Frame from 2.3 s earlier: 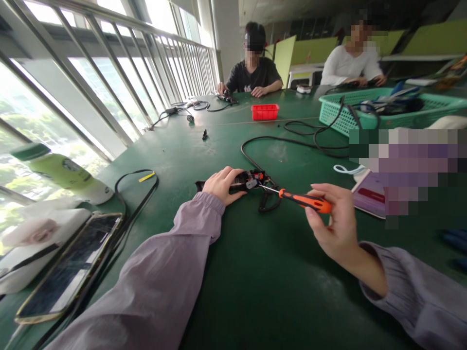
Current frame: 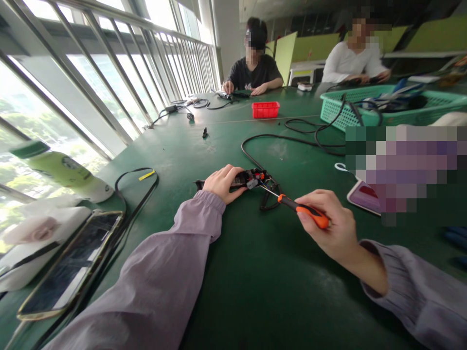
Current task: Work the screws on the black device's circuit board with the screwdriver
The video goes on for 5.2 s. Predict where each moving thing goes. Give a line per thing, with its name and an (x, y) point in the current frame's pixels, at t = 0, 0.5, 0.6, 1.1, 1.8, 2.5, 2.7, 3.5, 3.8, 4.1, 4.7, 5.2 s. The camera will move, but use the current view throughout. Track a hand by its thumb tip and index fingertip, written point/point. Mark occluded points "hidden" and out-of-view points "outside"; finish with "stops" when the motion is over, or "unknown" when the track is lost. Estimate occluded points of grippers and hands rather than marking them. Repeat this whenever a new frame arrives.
orange and black screwdriver: (293, 205) (295, 200) (293, 205) (296, 198) (296, 197) (295, 205) (295, 198) (296, 198) (296, 198) (295, 203) (295, 205) (296, 196)
right hand: (298, 215)/(299, 204) (303, 213)/(308, 197) (299, 214)/(300, 202) (303, 211)/(310, 193) (302, 211)/(307, 193) (305, 209)/(299, 200) (305, 212)/(312, 193) (305, 211)/(313, 190) (304, 211)/(309, 193) (303, 212)/(304, 198) (300, 212)/(299, 201) (303, 210)/(312, 189)

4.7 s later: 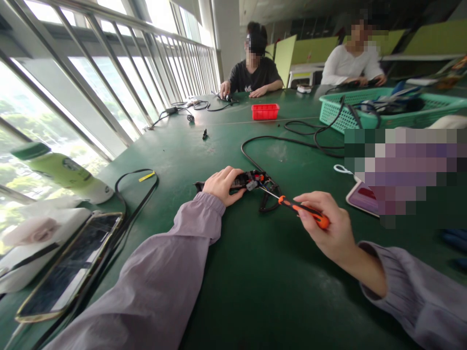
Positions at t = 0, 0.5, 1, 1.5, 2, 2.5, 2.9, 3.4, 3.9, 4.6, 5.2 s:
orange and black screwdriver: (294, 206) (296, 197) (295, 206) (296, 196) (295, 206) (296, 198) (295, 201) (297, 196) (295, 202) (297, 196) (295, 203)
right hand: (300, 212)/(298, 202) (303, 210)/(312, 190) (298, 212)/(298, 203) (304, 210)/(311, 191) (298, 211)/(299, 197) (308, 207)/(301, 194) (305, 208)/(305, 193) (307, 207)/(312, 189) (303, 209)/(304, 195) (304, 206)/(309, 190) (301, 207)/(302, 196)

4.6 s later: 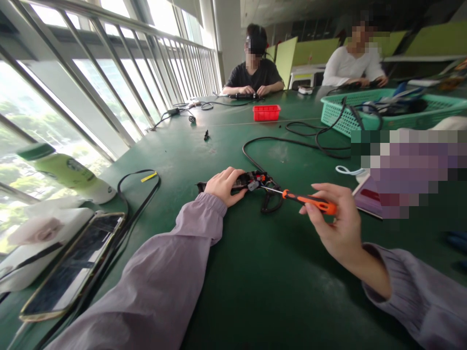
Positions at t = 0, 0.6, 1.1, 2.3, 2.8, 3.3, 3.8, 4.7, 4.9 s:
orange and black screwdriver: (299, 198) (298, 205) (298, 199) (296, 207) (298, 197) (296, 206) stops
right hand: (306, 208)/(311, 192) (303, 209)/(304, 198) (314, 208)/(308, 191) (304, 213)/(305, 197) (309, 209)/(318, 189) (302, 211)/(295, 202) (299, 219)/(288, 214) (305, 212)/(309, 195) (309, 208)/(299, 202)

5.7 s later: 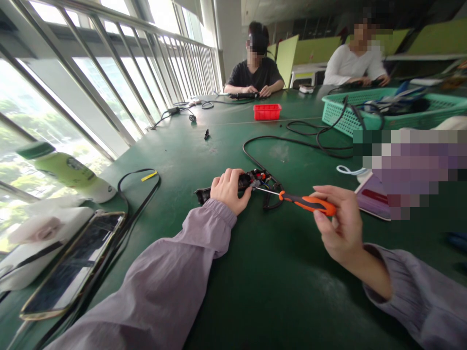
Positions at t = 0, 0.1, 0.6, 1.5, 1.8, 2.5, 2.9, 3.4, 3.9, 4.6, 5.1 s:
right hand: (314, 212)/(315, 193) (310, 211)/(305, 201) (309, 214)/(315, 195) (304, 214)/(304, 204) (304, 215)/(299, 205) (305, 213)/(308, 191) (302, 213)/(308, 192) (305, 204)/(299, 198) (300, 213)/(302, 198) (305, 207)/(306, 193) (301, 211)/(305, 192)

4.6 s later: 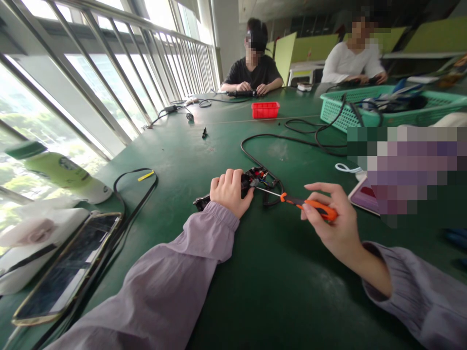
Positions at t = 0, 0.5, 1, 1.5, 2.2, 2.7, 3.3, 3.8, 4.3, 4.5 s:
orange and black screwdriver: (296, 202) (296, 204) (296, 202) (297, 199) (295, 204) (300, 197) (300, 196) (299, 199) (300, 191) (301, 191)
right hand: (305, 205)/(306, 191) (301, 209)/(304, 190) (307, 200)/(299, 191) (301, 209)/(305, 187) (297, 208)/(295, 195) (305, 207)/(302, 199) (303, 203)/(301, 196) (312, 193)/(299, 193) (311, 192)/(313, 183) (315, 189)/(309, 185)

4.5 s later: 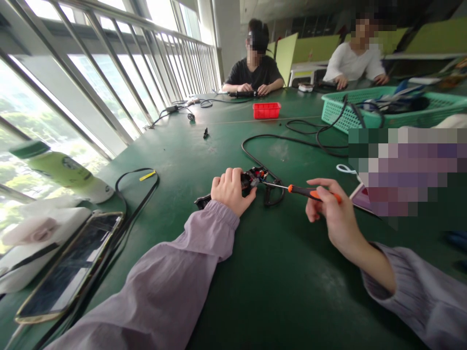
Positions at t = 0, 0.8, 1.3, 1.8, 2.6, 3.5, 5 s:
right hand: (316, 190)/(310, 186) (313, 190)/(307, 191) (307, 196)/(317, 181) (312, 192)/(307, 189) (315, 191)/(304, 192) (310, 195)/(318, 181) (302, 202)/(302, 186)

